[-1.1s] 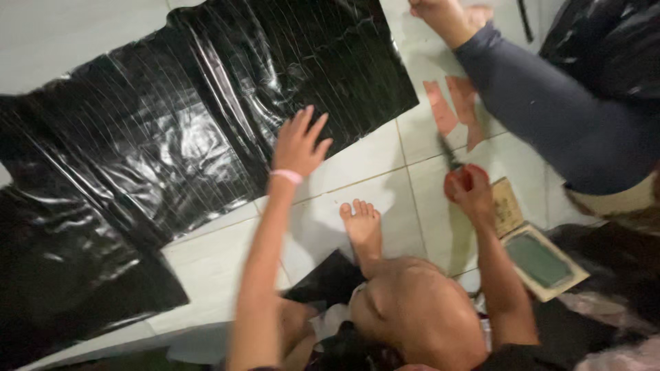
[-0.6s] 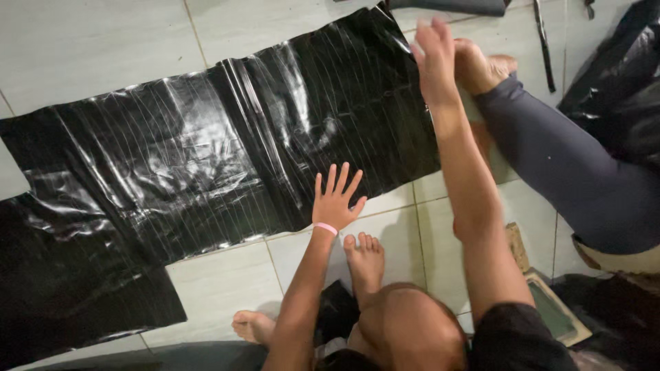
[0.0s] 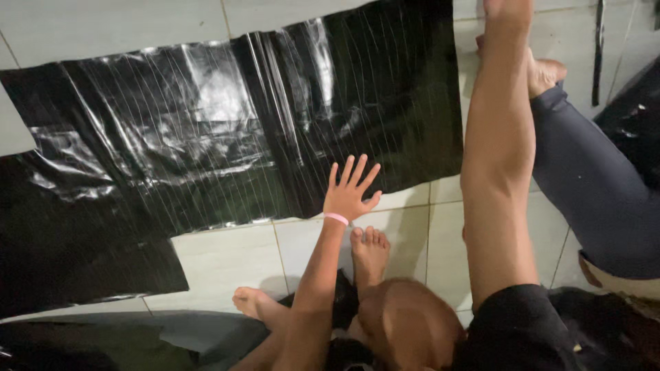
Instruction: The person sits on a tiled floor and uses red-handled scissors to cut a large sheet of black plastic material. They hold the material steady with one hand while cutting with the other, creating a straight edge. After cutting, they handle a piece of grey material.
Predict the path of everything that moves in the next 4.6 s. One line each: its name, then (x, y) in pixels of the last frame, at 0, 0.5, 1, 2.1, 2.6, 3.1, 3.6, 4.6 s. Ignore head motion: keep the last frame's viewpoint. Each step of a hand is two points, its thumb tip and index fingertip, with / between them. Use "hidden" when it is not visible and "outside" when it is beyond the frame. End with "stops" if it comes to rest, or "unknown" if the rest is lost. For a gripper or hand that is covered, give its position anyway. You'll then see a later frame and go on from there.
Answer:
large glossy black sheet with grey backing: (211, 139) (211, 139) (211, 139) (211, 139) (213, 143) (212, 145) (208, 145) (241, 146)
bundle of grey and reddish-brown material: (450, 96) (411, 154) (382, 156) (359, 157) (344, 140) (348, 132) hidden hidden
left hand: (379, 194)/(379, 167) (318, 188)/(323, 160) (352, 192)/(338, 171) (349, 176)/(327, 161) (340, 148)/(320, 132) (342, 131)/(317, 112) (305, 151)/(299, 138) (371, 154)/(367, 141)
right hand: outside (462, 117)/(443, 103) (444, 151)/(432, 137) (378, 170)/(382, 158) (440, 149)/(464, 137) (444, 161)/(445, 153) (348, 201)/(343, 193) (404, 184)/(418, 157)

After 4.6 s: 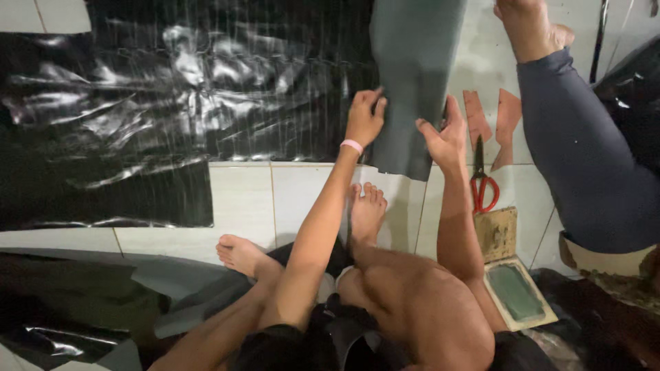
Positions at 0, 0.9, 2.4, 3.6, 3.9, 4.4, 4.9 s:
large glossy black sheet with grey backing: (242, 88) (248, 91) (249, 123) (242, 125) (278, 123) (261, 128) (293, 126)
left hand: (380, 99)/(378, 85) (351, 103)/(340, 87) (343, 94)/(330, 74) (286, 110)/(278, 95) (318, 108)/(304, 88) (259, 114)/(246, 100) (268, 119)/(238, 107)
right hand: (415, 121)/(431, 95) (393, 110)/(396, 100) (384, 119)/(393, 94) (349, 108)/(360, 89) (351, 111)/(360, 85) (316, 116)/(325, 95) (314, 106)/(321, 75)

